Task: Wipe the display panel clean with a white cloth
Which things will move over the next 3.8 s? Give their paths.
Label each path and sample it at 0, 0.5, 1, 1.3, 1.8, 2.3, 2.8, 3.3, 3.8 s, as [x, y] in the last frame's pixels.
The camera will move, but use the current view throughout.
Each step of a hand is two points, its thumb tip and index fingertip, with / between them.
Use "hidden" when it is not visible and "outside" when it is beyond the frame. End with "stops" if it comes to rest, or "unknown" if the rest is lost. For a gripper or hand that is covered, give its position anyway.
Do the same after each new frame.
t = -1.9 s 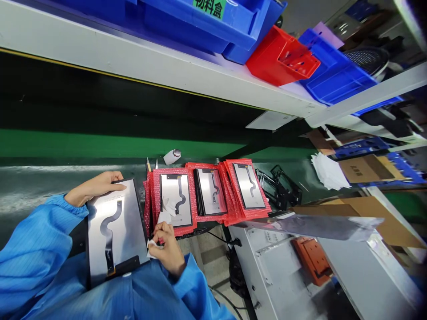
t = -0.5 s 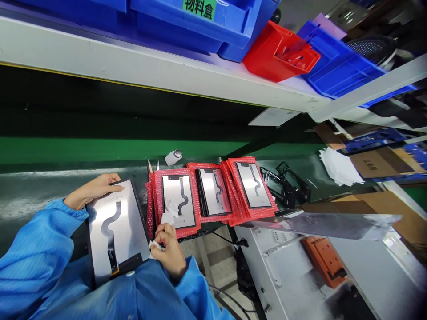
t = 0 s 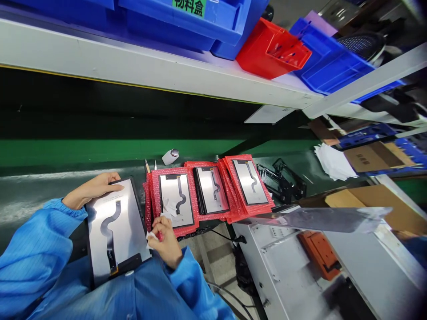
white wiping cloth: [152, 239] [149, 236] [164, 250] [160, 229] [158, 231] [151, 250] [157, 239] [150, 245] [152, 246]
left hand: [125, 188]/[120, 187] [126, 189]/[121, 188] [115, 189]/[109, 188] [113, 188]/[107, 187] [113, 188]/[107, 188] [115, 188]/[110, 188] [111, 189]/[106, 188] stops
right hand: [149, 236]/[152, 238] [148, 234]/[151, 236] [165, 244]/[168, 247] [166, 232]/[163, 234] [161, 237]/[160, 239] [153, 250]/[152, 250] [158, 241]/[157, 241] [152, 246]/[152, 245] [153, 243]/[153, 243]

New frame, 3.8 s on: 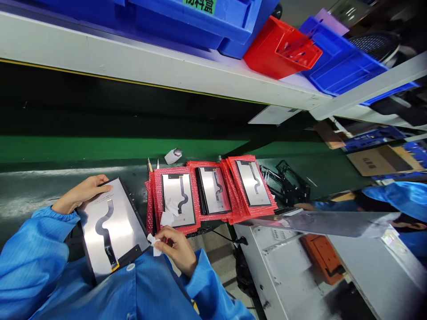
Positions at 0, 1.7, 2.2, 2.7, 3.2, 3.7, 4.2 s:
silver-backed display panel with flex cable: [113, 229] hidden [112, 204] [111, 202] [111, 199] [109, 199] [108, 210]
white wiping cloth: [154, 244] [151, 231] [152, 208] [148, 215] [147, 221] [148, 221] [150, 218]
right hand: [155, 242]/[155, 241] [149, 226]/[151, 228] [153, 201]/[152, 204] [148, 209]/[147, 212] [147, 211]/[146, 215] stops

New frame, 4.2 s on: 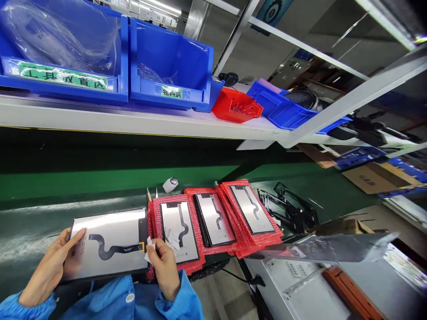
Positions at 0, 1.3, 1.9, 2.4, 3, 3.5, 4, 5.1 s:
silver-backed display panel with flex cable: [108, 244] [112, 286] [111, 291] [112, 291] [112, 288] stops
white wiping cloth: [149, 250] [145, 263] [143, 246] stops
left hand: [86, 230]/[86, 227] [133, 238]/[136, 237] [134, 239]/[134, 241] stops
right hand: [148, 243]/[147, 250] [141, 253]/[144, 259] [139, 240]/[140, 244] [140, 241]/[140, 245] [140, 241]/[141, 245] [139, 241]/[140, 244] [137, 237]/[139, 241] [135, 238]/[137, 241]

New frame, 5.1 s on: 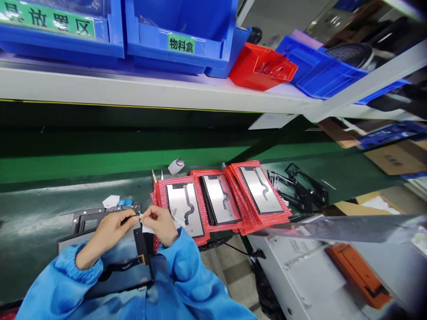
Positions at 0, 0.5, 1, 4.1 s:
silver-backed display panel with flex cable: [119, 262] [110, 246] [110, 238] [106, 256]
white wiping cloth: [146, 226] [151, 251] [160, 225] [146, 255]
left hand: [138, 218]/[138, 223] [124, 200]/[123, 207] [118, 193]/[116, 203] [109, 210]/[109, 220]
right hand: [141, 219]/[144, 221] [146, 243]/[148, 246] [161, 223]/[163, 228] [146, 244]/[142, 250]

